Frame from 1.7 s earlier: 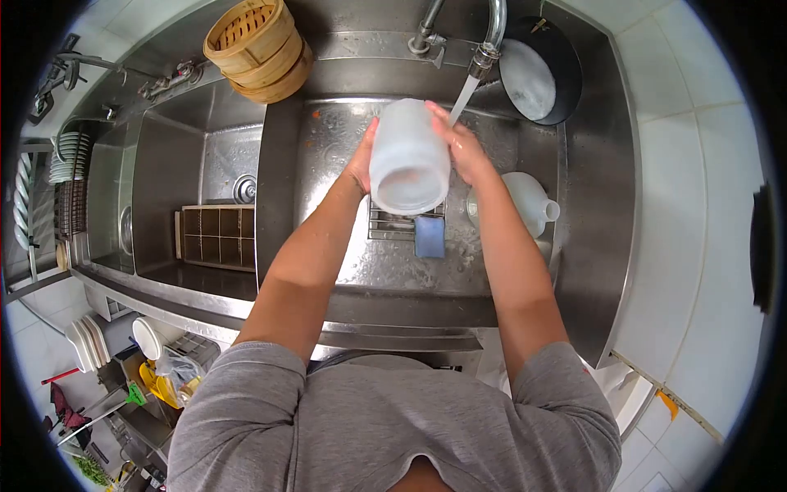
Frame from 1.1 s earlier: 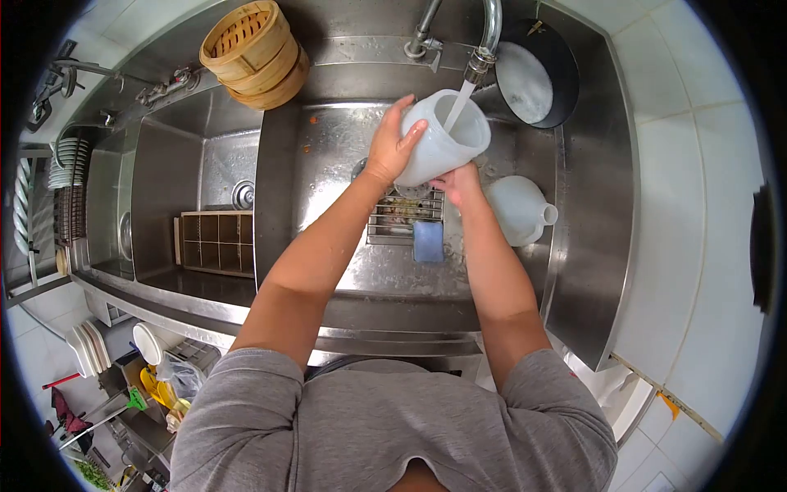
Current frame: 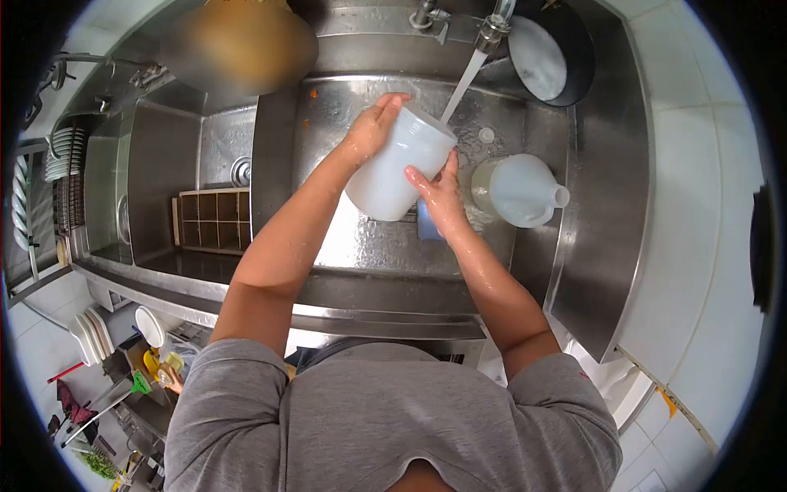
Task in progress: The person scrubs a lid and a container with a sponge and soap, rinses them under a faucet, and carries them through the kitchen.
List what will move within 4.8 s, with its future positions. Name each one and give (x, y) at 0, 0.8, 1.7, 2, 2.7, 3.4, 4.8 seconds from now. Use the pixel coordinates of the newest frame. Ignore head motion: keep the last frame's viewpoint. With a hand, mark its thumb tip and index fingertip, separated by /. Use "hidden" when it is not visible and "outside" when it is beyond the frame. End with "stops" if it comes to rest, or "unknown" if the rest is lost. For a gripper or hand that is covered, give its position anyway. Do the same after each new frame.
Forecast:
translucent white plastic jar: (400, 162) (357, 176) (365, 187) (366, 185) (335, 249) (316, 252) (314, 253)
blue and green sponge: (428, 223) (428, 223) hidden hidden (419, 216) (390, 248) (387, 269)
left hand: (402, 101)/(402, 94) (408, 207)/(425, 100) (419, 216)/(444, 116) (416, 213)/(445, 119) (364, 255)/(367, 209) (350, 267)/(350, 221) (343, 270)/(338, 230)
right hand: (408, 167)/(447, 142) (438, 188)/(430, 163) (451, 188)/(450, 178) (440, 195)/(447, 181) (420, 226)/(424, 201) (370, 237)/(375, 223) (351, 258)/(357, 248)

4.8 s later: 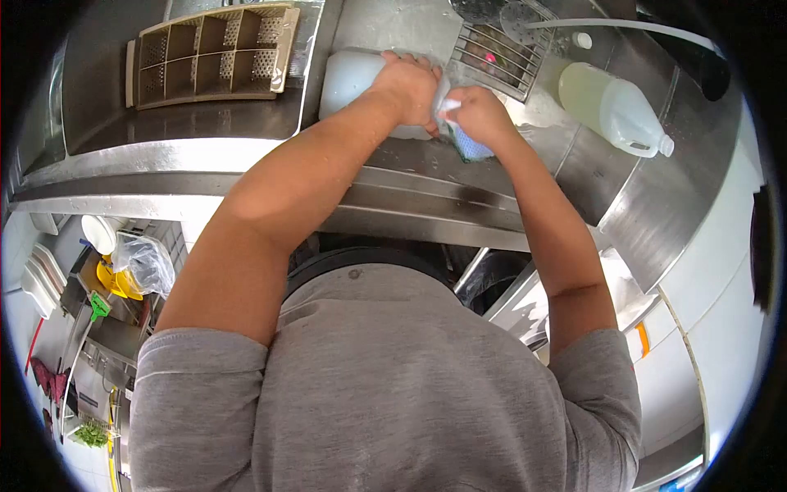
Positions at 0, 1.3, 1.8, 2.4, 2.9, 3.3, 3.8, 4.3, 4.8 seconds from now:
translucent white plastic jar: (381, 93) (389, 92) (387, 89) (386, 88) (387, 88) (401, 77) (394, 87) stops
blue and green sponge: (469, 135) (453, 130) (445, 101) (440, 128) (441, 93) (455, 133) (443, 108) (432, 93) (437, 91)
left hand: (429, 124)/(428, 70) (418, 131)/(434, 69) (418, 128)/(433, 68) (417, 126)/(434, 68) (418, 125)/(432, 64) (435, 110)/(448, 50) (423, 128)/(437, 70) (424, 117)/(433, 59) (424, 122)/(429, 62)
right hand: (441, 111)/(446, 100) (445, 99)/(454, 90) (436, 69)/(448, 70) (438, 88)/(448, 89) (439, 70)/(449, 72) (452, 101)/(457, 98) (450, 71)/(457, 72) (444, 60)/(448, 61) (432, 55)/(443, 61)

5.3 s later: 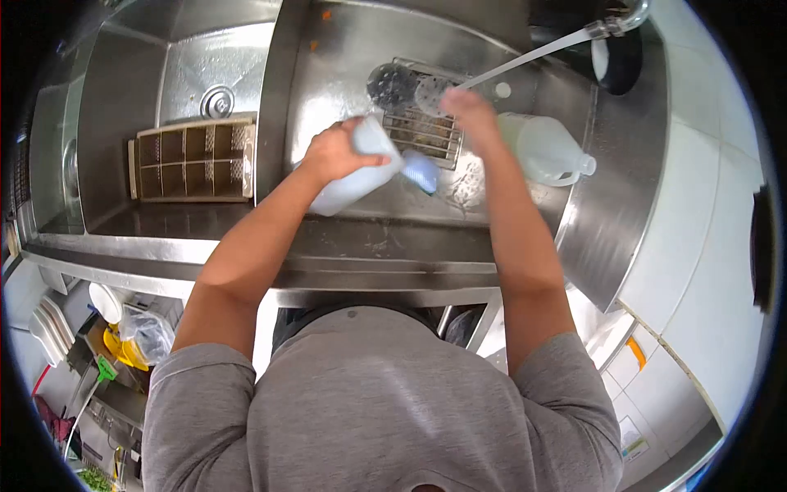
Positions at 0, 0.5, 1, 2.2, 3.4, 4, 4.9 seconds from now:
translucent white plastic jar: (353, 169) (449, 96) (478, 92) (515, 83) (312, 129) stops
blue and green sponge: (419, 171) (419, 175) (419, 175) (419, 175) (419, 175) (461, 125) (544, 197)
round white lid: hidden (526, 316) (526, 316) (526, 316) (498, 65) (427, 133) (517, 184)
left hand: (384, 165)/(359, 117) (469, 50)/(446, 52) (473, 32)/(484, 52) (549, 98)/(545, 83) (462, 74)/(448, 29) (412, 131)/(420, 120) (538, 155)/(533, 156)
right hand: (443, 98)/(447, 93) (519, 27)/(508, 30) (505, 66)/(505, 66) (533, 278)/(555, 265) (546, 54)/(508, 43) (454, 122)/(466, 96) (569, 191)/(562, 168)

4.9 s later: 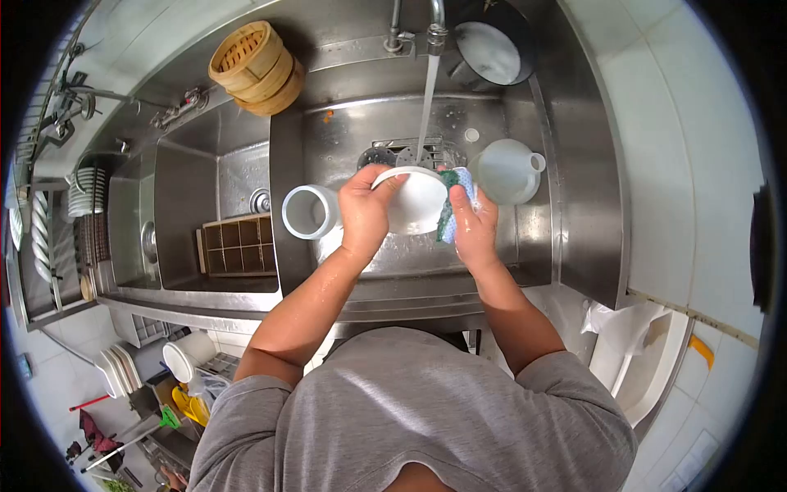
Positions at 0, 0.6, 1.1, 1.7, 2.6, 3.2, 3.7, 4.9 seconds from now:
blue and green sponge: (455, 204) (464, 228) (534, 296) (594, 375) (580, 385) (592, 416) (593, 404) (586, 405)
round white lid: (411, 200) (419, 216) (506, 306) (589, 382) (613, 385) (599, 401) (618, 363) (588, 410)
left hand: (401, 172)/(402, 174) (428, 214)/(439, 223) (529, 260)/(499, 270) (628, 373)/(602, 359) (641, 376)/(618, 368) (639, 369)/(618, 381) (642, 331)/(641, 337) (621, 404)/(600, 398)
right hand: (447, 186)/(442, 171) (447, 240)/(474, 186) (534, 297)/(547, 275) (610, 379)/(609, 365) (600, 382)/(597, 372) (615, 428)/(614, 406) (620, 412)/(619, 394) (604, 410)/(602, 394)

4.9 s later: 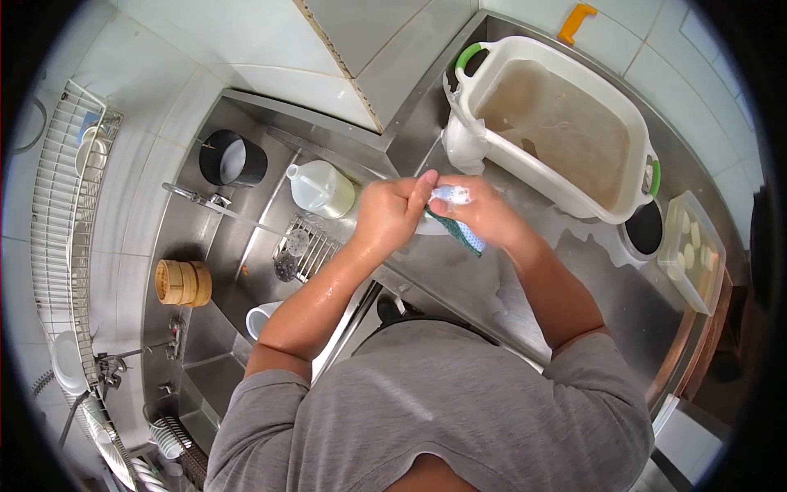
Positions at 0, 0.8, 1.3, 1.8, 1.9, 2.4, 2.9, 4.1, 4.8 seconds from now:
blue and green sponge: (456, 219) (463, 207) (454, 193) (480, 212) (481, 208) (457, 218) (462, 229) (442, 228) (405, 193)
round white lid: (429, 223) (402, 163) (430, 200) (426, 197) (425, 196) (429, 218) (421, 223) (393, 173) (411, 176)
left hand: (433, 175)/(417, 203) (350, 129)/(380, 129) (434, 149)/(422, 180) (374, 142)/(396, 149) (380, 143)/(399, 159) (435, 179)/(417, 202) (417, 178)/(398, 211) (360, 148)/(386, 140) (377, 154)/(400, 151)
right hand: (426, 203)/(432, 196) (449, 182)/(448, 181) (425, 174)/(432, 177) (485, 169)/(458, 175) (476, 174)/(456, 179) (430, 202)/(435, 193) (442, 215)/(442, 214) (443, 192)/(433, 183) (397, 205)/(393, 174)

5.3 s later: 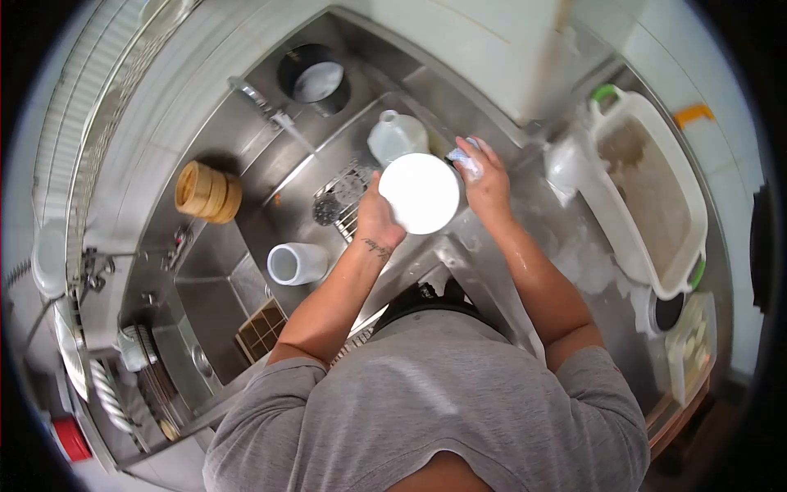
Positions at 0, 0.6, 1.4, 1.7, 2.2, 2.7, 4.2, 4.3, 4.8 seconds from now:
translucent white plastic jar: (298, 263) (298, 263) (298, 263) (298, 263) (298, 263) (298, 263) (309, 146) (311, 144) (320, 172)
blue and green sponge: (466, 159) (422, 186) stops
round white lid: (419, 193) (319, 158) (295, 161) (292, 141) (307, 154) (309, 158) (390, 230) (386, 227) (386, 225)
left hand: (376, 168)/(407, 164) (293, 148)/(307, 144) (281, 163)/(289, 157) (280, 134)/(285, 138) (301, 155)/(311, 153) (290, 198)/(289, 208) (307, 138)/(302, 136) (306, 136)/(302, 137) (283, 183)/(289, 180)
right hand: (460, 163)/(461, 137) (262, 127)/(268, 134) (285, 149)/(290, 150) (283, 138)/(287, 138) (300, 150)/(298, 147) (310, 143)/(309, 140) (402, 220)/(398, 212) stops

